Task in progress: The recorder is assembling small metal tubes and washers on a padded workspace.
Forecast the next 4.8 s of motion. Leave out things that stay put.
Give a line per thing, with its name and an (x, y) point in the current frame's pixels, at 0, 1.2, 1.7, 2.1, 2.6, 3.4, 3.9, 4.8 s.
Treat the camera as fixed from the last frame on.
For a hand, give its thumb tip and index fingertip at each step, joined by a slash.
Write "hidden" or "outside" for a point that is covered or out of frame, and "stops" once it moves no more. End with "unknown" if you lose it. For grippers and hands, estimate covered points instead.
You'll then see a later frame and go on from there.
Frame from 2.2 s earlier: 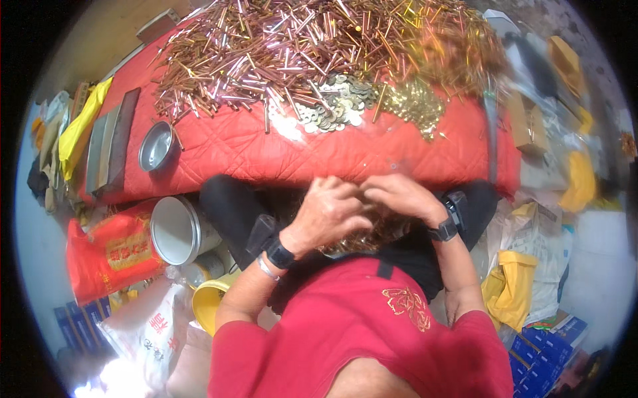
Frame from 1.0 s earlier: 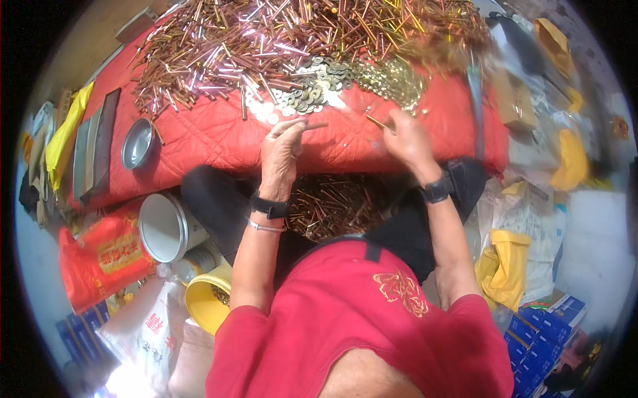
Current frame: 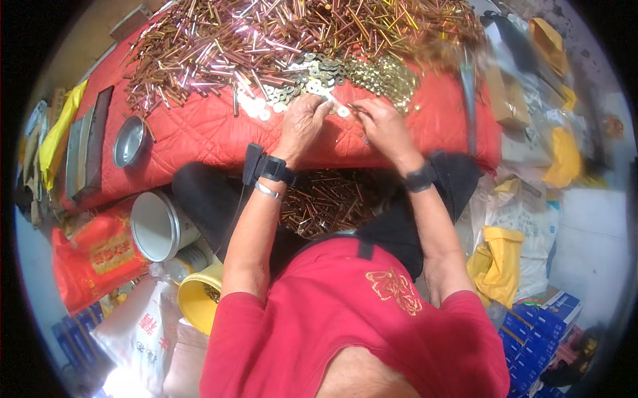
copper metal tube: (333, 101) (318, 125) (341, 138) (305, 126) (330, 140) (338, 149) (341, 153) (331, 151)
brass bolt: (353, 109) (335, 129) (331, 133) (306, 115) (339, 132) (345, 145) (349, 148) (337, 146)
flat metal washer: (343, 111) (340, 130) hidden hidden hidden hidden hidden hidden
small brass nut: hidden hidden hidden (404, 108) (346, 125) (350, 141) stops
left hand: (326, 104)/(323, 104) (299, 121)/(304, 116) (339, 135)/(343, 138) (300, 123)/(312, 124) (328, 141)/(335, 144) (335, 150)/(336, 156) (333, 155)/(335, 160) (325, 154)/(329, 160)
right hand: (357, 113)/(356, 106) (349, 132)/(345, 127) (346, 116)/(347, 110) (401, 112)/(410, 111) (354, 124)/(348, 122) (352, 142)/(348, 137) (353, 142)/(356, 149) (342, 136)/(350, 144)

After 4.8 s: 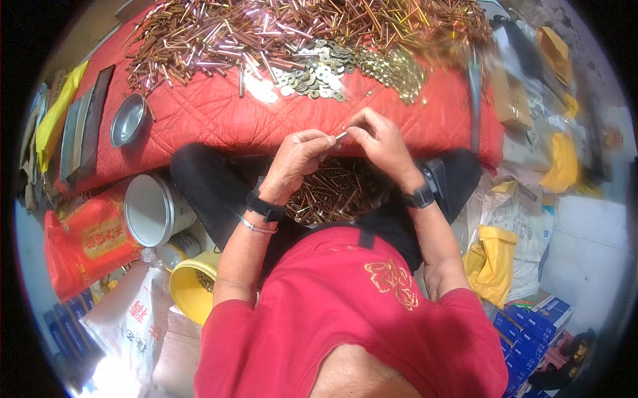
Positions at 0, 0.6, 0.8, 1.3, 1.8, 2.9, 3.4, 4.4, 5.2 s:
copper metal tube: hidden hidden hidden hidden hidden hidden hidden (306, 121) (322, 113)
brass bolt: hidden hidden hidden hidden hidden (390, 32) (367, 79) hidden (344, 120)
flat metal washer: hidden hidden hidden hidden hidden hidden hidden (347, 103) (347, 121)
left hand: (332, 140)/(335, 147) (332, 141)/(336, 149) (334, 141)/(338, 150) (332, 140)/(339, 150) (330, 141)/(336, 149) (290, 70)/(304, 57) (292, 62)/(296, 53) (294, 105)/(308, 104) (306, 106)/(314, 101)
right hand: (350, 123)/(357, 132) (351, 123)/(358, 132) (356, 119)/(357, 131) (349, 129)/(349, 110) (342, 124)/(336, 107) (396, 45)/(389, 41) (366, 83)/(374, 80) (353, 98)/(354, 99) (355, 127)/(349, 118)

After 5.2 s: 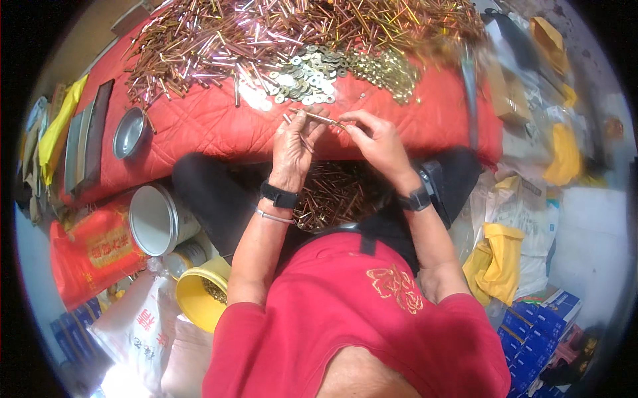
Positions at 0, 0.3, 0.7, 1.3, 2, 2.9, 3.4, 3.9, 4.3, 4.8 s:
copper metal tube: (317, 117) (324, 122) (309, 126) (325, 131) (340, 136) stops
brass bolt: (338, 123) (303, 114) (304, 110) (332, 115) (348, 130) (346, 131) (345, 130) (343, 131) (344, 134) hidden
flat metal washer: (341, 124) (339, 129) (316, 139) hidden hidden hidden hidden hidden hidden hidden
small brass nut: hidden hidden hidden (356, 110) (355, 125) (353, 127) (350, 127) (348, 128) hidden hidden
left hand: (301, 112)/(309, 107) (308, 113)/(313, 111) (303, 113)/(313, 115) (325, 124)/(333, 130) (334, 138)/(337, 145) (331, 138)/(334, 146) stops
right hand: (350, 129)/(343, 121) (347, 123)/(346, 116) (387, 94)/(385, 90) (361, 109)/(355, 104) (355, 125)/(344, 105) (350, 118)/(358, 127) (347, 125)/(353, 127) (348, 117)/(347, 101) (344, 120)/(345, 95) (338, 121)/(335, 106)

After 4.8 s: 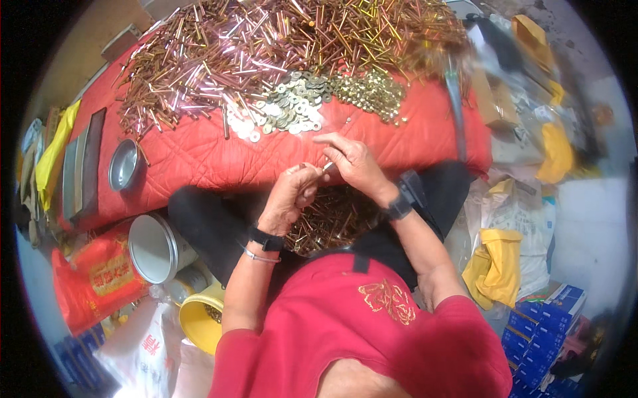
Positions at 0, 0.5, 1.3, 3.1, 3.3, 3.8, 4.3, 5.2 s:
copper metal tube: hidden hidden (284, 134) (327, 158) (304, 166) (299, 121) (326, 139) (315, 130)
brass bolt: hidden (345, 69) (330, 132) (339, 161) (310, 178) (292, 112) (328, 131) (313, 118)
flat metal washer: hidden hidden (319, 138) (342, 162) (313, 183) (307, 140) hidden hidden
small brass nut: hidden hidden hidden hidden hidden (390, 115) (331, 129) (341, 127)
left hand: (316, 167)/(323, 176) (310, 122)/(316, 111) (283, 132)/(288, 121) (307, 151)/(311, 150) (292, 145)/(303, 146) (301, 118)/(306, 112) (327, 144)/(328, 132) (316, 137)/(322, 134)
right hand: (325, 149)/(321, 134) (355, 72)/(350, 71) (335, 135)/(334, 128) (336, 124)/(334, 121) (370, 114)/(377, 113) (384, 122)/(390, 119) (342, 138)/(338, 131) (343, 126)/(338, 123)

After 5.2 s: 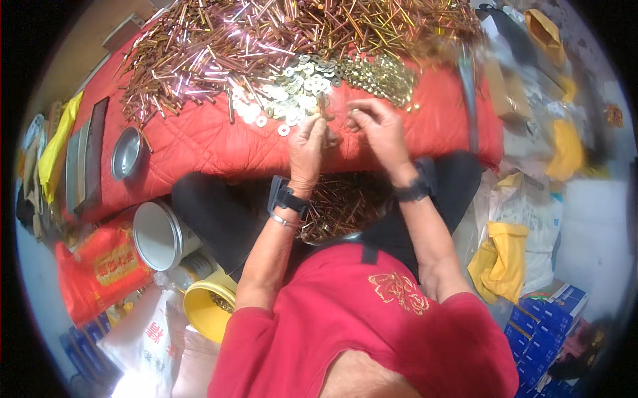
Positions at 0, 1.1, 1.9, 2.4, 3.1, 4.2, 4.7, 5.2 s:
copper metal tube: (324, 115) (348, 149) (344, 142) (338, 143) (338, 147) hidden hidden hidden
brass bolt: (322, 102) (356, 146) (351, 138) (347, 136) (346, 143) hidden hidden hidden
small brass nut: (351, 112) hidden (355, 136) (352, 133) hidden hidden hidden hidden
left hand: (325, 123)/(332, 120) (338, 153)/(336, 149) (333, 151)/(335, 149) (327, 150)/(329, 151) (331, 154)/(332, 158) (258, 85)/(230, 92) (253, 83)/(239, 91) (247, 83)/(239, 87)
right hand: (353, 111)/(348, 108) (361, 138)/(365, 144) (355, 129)/(355, 135) (351, 130)/(358, 133) (349, 134)/(356, 139) (390, 44)/(387, 39) (390, 49)/(389, 47) (360, 115)/(364, 115)

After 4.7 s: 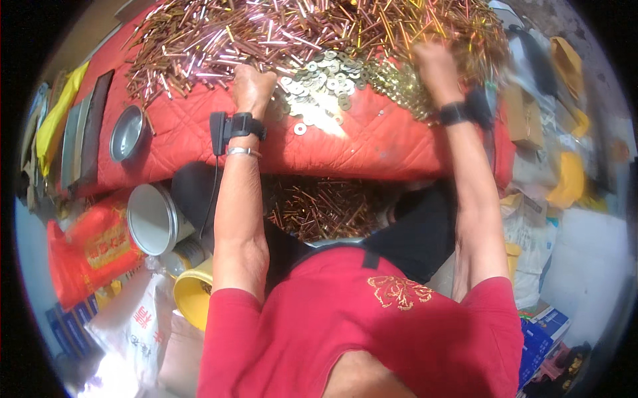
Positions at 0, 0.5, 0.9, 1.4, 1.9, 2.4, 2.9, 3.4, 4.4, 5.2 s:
copper metal tube: hidden hidden (260, 102) (302, 126) (306, 132) (317, 136) (310, 145) (326, 134) (359, 149) (326, 142)
copper metal tube: hidden hidden (257, 112) (306, 157) (302, 184) (302, 180) (306, 176) (316, 174) (345, 191) (330, 183)
brass bolt: hidden (371, 124) (373, 128) (371, 132) (345, 116) (354, 124) (362, 131) (371, 139) (336, 136) (334, 119)
left hand: (270, 71)/(253, 78) (263, 71)/(254, 73) (259, 74)/(262, 80) (295, 120)/(305, 117) (298, 133)/(311, 134) (301, 133)/(296, 137) (291, 120)/(310, 128) (314, 126)/(317, 121) (348, 141)/(347, 148) (326, 130)/(339, 135)
right hand: (418, 57)/(417, 54) (382, 123)/(385, 123) (390, 132)/(390, 131) (385, 137)/(387, 134) (346, 120)/(348, 116) (356, 114)/(347, 114) (367, 122)/(366, 119) (376, 143)/(370, 135) (366, 113)/(365, 104) (381, 97)/(379, 91)

